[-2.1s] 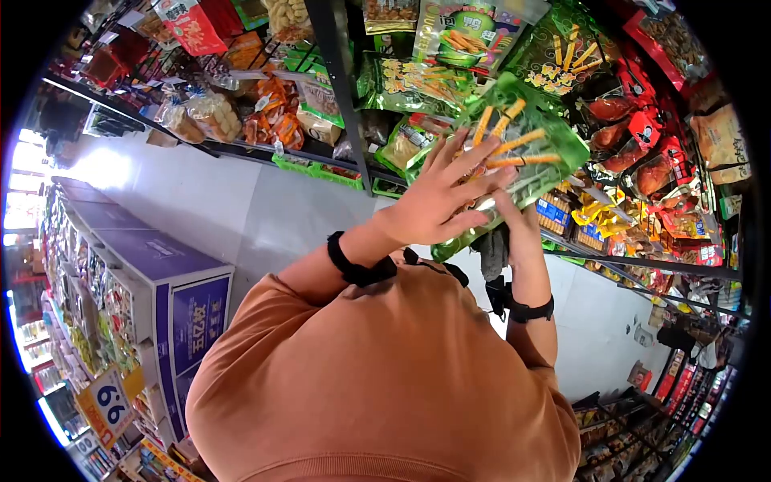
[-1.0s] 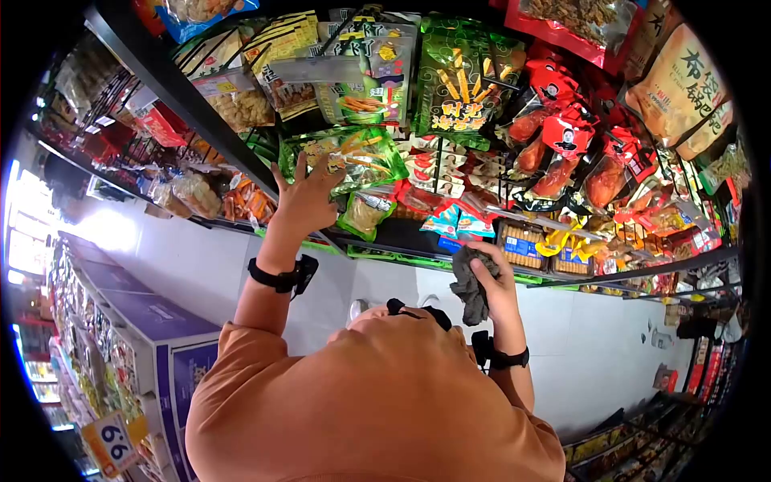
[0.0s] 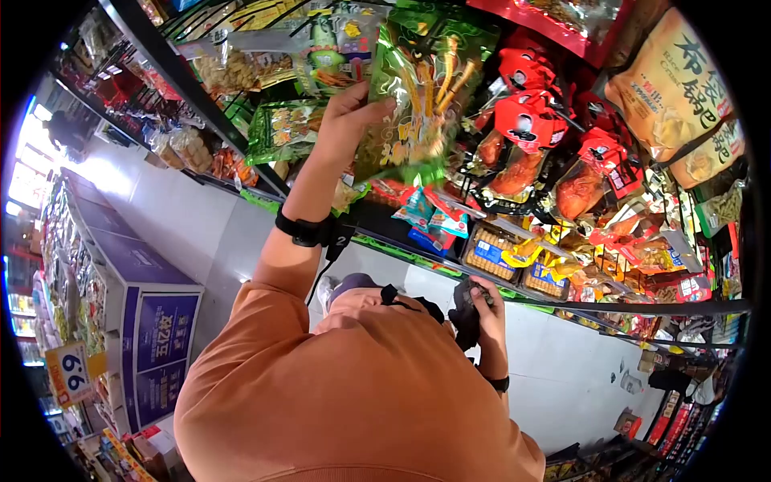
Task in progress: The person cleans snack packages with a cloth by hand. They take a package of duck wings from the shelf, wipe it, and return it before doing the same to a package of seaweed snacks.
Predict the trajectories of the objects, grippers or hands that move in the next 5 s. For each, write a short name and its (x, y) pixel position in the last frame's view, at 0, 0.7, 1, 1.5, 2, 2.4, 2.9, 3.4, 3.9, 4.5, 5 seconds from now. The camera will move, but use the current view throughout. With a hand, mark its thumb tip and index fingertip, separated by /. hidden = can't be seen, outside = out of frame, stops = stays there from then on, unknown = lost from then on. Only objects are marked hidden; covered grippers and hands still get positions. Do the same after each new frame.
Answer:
dark gray cloth: (466, 311) (409, 172) (251, 188) (353, 169) (327, 191) (379, 207) (393, 147) (283, 189) (318, 195) (371, 192) (410, 235)
green seaweed snack bag: (422, 96) (354, 190) (299, 179) (297, 227) (351, 181) (371, 193) (334, 192) (279, 148) (319, 151) (363, 173) (386, 181)
left hand: (389, 99)/(395, 89) (320, 211)/(344, 159) (245, 183)/(298, 166) (271, 249)/(308, 192) (292, 185)/(338, 154) (365, 212)/(349, 147) (315, 192)/(311, 131) (239, 140)/(284, 121) (295, 124)/(335, 115) (350, 146)/(390, 156) (331, 141)/(386, 124)
right hand: (472, 287)/(472, 277) (408, 172)/(447, 140) (260, 209)/(236, 182) (360, 171)/(353, 143) (327, 218)/(313, 188) (377, 210)/(363, 189) (396, 149)/(390, 120) (295, 209)/(267, 190) (326, 209)/(295, 178) (381, 205)/(356, 180) (402, 258)/(383, 244)

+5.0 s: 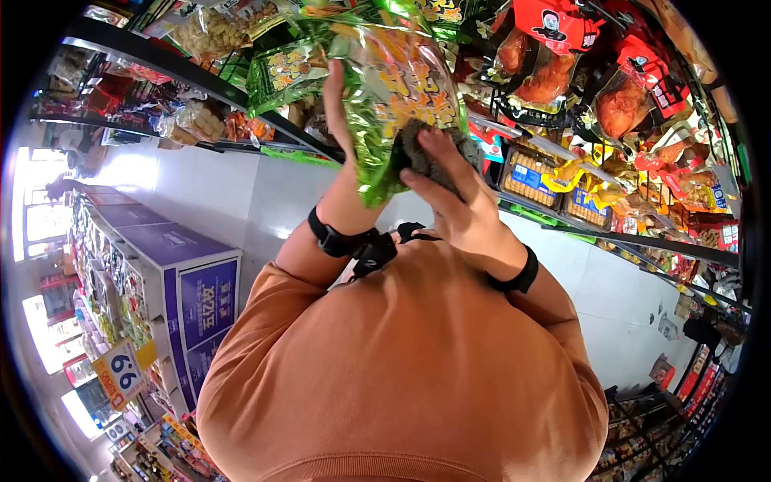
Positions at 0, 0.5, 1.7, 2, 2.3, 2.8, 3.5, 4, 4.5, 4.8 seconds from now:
dark gray cloth: (436, 157) (405, 161) (426, 120) (307, 127) (286, 127) (382, 91) (365, 138) (394, 107) (316, 111) (299, 93)
green seaweed snack bag: (398, 96) (339, 100) (323, 131) (313, 128) (328, 120) (324, 144) (338, 120) (321, 128) (250, 103) (237, 91)
left hand: (323, 63)/(386, 35) (272, 83)/(308, 45) (287, 133)/(314, 114) (264, 147)/(340, 94) (292, 151)/(323, 100) (299, 138)/(331, 102) (273, 122)/(321, 62) (259, 133)/(323, 89) (193, 117)/(237, 72) (192, 103)/(240, 62)
right hand: (430, 186)/(405, 170) (410, 185)/(384, 174) (430, 98)/(458, 68) (312, 123)/(292, 84) (287, 148)/(260, 121) (386, 95)/(371, 54) (375, 143)/(343, 123) (394, 97)/(378, 62) (332, 97)/(310, 65) (297, 101)/(280, 66)

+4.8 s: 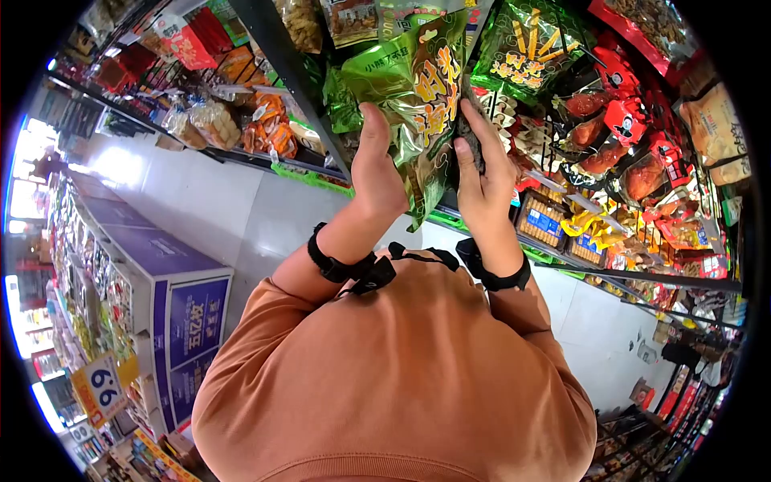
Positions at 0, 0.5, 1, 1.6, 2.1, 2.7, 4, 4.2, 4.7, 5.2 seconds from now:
dark gray cloth: (471, 135) (540, 176) (480, 178) (485, 177) (445, 177) (458, 178) (555, 283) (565, 292) (564, 311) (548, 268)
green seaweed snack bag: (419, 108) (514, 146) (453, 104) (456, 147) (377, 134) (450, 101) (387, 99) stops
green seaweed snack bag: (530, 51) (530, 51) (530, 51) (530, 51) (530, 51) (530, 51) (530, 51) (532, 47) (542, 71) (525, 138)
left hand: (361, 97)/(416, 76) (481, 241)/(511, 120) (418, 93)/(466, 90) (436, 138)/(471, 118) (312, 101)/(372, 75) (410, 58)/(450, 59) (513, 106)/(497, 51) (526, 50)/(483, 11) (554, 78)/(523, 63) (518, 151)/(503, 122)
right hand: (459, 140)/(462, 102) (527, 152)/(546, 122) (479, 199)/(471, 174) (481, 168)/(483, 134) (444, 203)/(419, 184) (459, 199)/(458, 165) (552, 271)/(554, 254) (565, 281)/(567, 265) (567, 307)/(570, 286) (550, 258)/(558, 239)

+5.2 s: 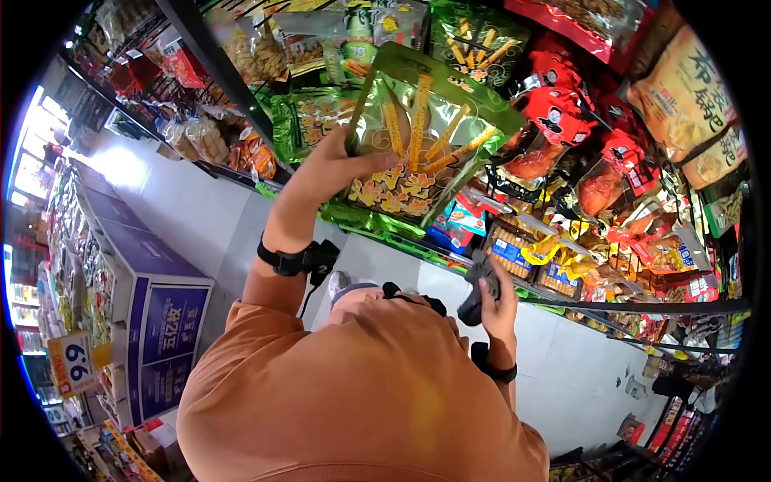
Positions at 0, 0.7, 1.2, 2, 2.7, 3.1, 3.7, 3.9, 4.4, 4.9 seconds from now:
dark gray cloth: (479, 289) (317, 167) (407, 157) (356, 178) (388, 135) (347, 174) (422, 202) (408, 202) (435, 182) (406, 151)
green seaweed snack bag: (422, 145) (368, 141) (377, 204) (364, 149) (346, 179) (367, 147) (427, 175) (416, 159) (406, 140) (351, 164)
left hand: (396, 153)/(393, 131) (291, 151)/(344, 139) (347, 210)/(373, 174) (311, 167)/(352, 151) (304, 181)/(330, 156) (313, 142)/(349, 139) (380, 154)/(429, 162) (371, 135)/(410, 151) (367, 136)/(406, 132) (303, 157)/(354, 138)
right hand: (483, 279)/(491, 257) (299, 185)/(299, 140) (417, 161)/(417, 117) (342, 194)/(330, 153) (379, 122)/(375, 93) (330, 195)/(315, 164) (397, 205)/(414, 173) (373, 214)/(375, 179) (397, 198)/(400, 161) (402, 147)/(402, 121)

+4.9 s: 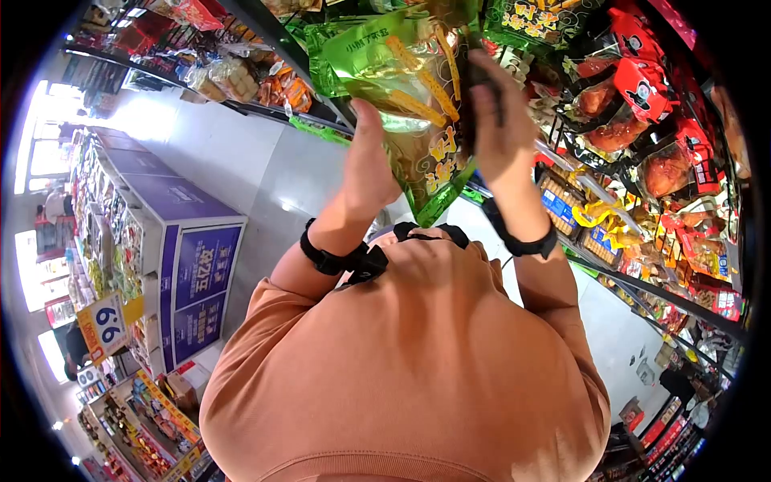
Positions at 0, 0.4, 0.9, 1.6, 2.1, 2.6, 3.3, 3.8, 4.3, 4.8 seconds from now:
dark gray cloth: (482, 94) (413, 126) (484, 116) (394, 158) (446, 138) (422, 156) (433, 168) (443, 113) (464, 200) (469, 211)
green seaweed snack bag: (412, 102) (372, 64) (417, 94) (383, 74) (393, 84) (429, 83) (398, 69) (393, 77) (414, 87) (515, 129)
left hand: (354, 93)/(416, 72) (303, 44)/(351, 29) (407, 132)/(446, 82) (319, 31)/(373, 27) (323, 35)/(373, 25) (335, 44)/(417, 35) (346, 72)/(402, 67) (366, 81)/(413, 81) (394, 135)/(399, 69) (471, 178)/(498, 110)
right hand: (477, 88)/(479, 57) (380, 159)/(362, 128) (483, 115)/(499, 89) (369, 197)/(358, 168) (421, 160)/(430, 127) (391, 180)/(390, 153) (435, 175)/(436, 144) (408, 131)/(406, 97) (467, 198)/(470, 174) (512, 159)/(525, 149)

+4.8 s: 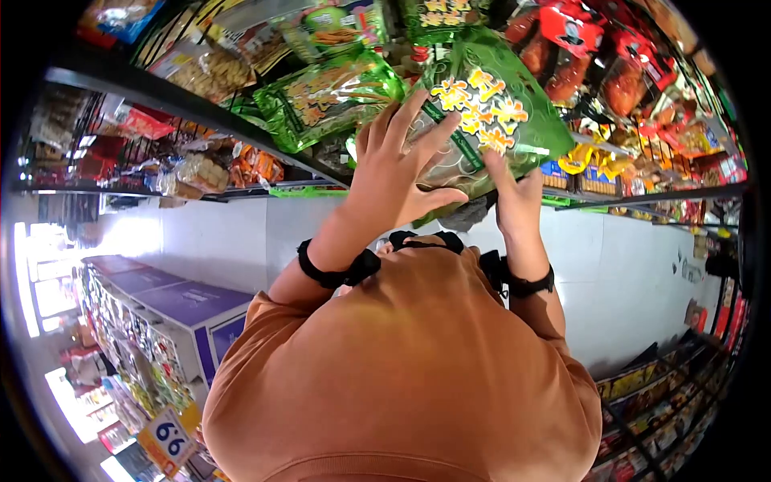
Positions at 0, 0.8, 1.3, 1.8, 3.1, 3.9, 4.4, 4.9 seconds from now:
dark gray cloth: (467, 214) (459, 121) (468, 108) (435, 111) (431, 174) (442, 155) (366, 175) (438, 140)
green seaweed snack bag: (476, 123) (429, 167) (411, 176) (334, 151) (418, 139) (413, 150) (347, 140) (395, 147)
left hand: (456, 185)/(454, 114) (410, 144)/(430, 135) (363, 146)/(409, 129) (288, 150)/(316, 120) (385, 133)/(433, 117) (392, 150)/(416, 126) (314, 147)/(348, 121) (362, 127)/(411, 113)
right hand: (485, 151)/(493, 135) (448, 142)/(470, 86) (459, 113)/(463, 75) (432, 106)/(441, 64) (438, 184)/(422, 142) (447, 167)/(426, 128) (372, 181)/(343, 150) (431, 140)/(439, 106)

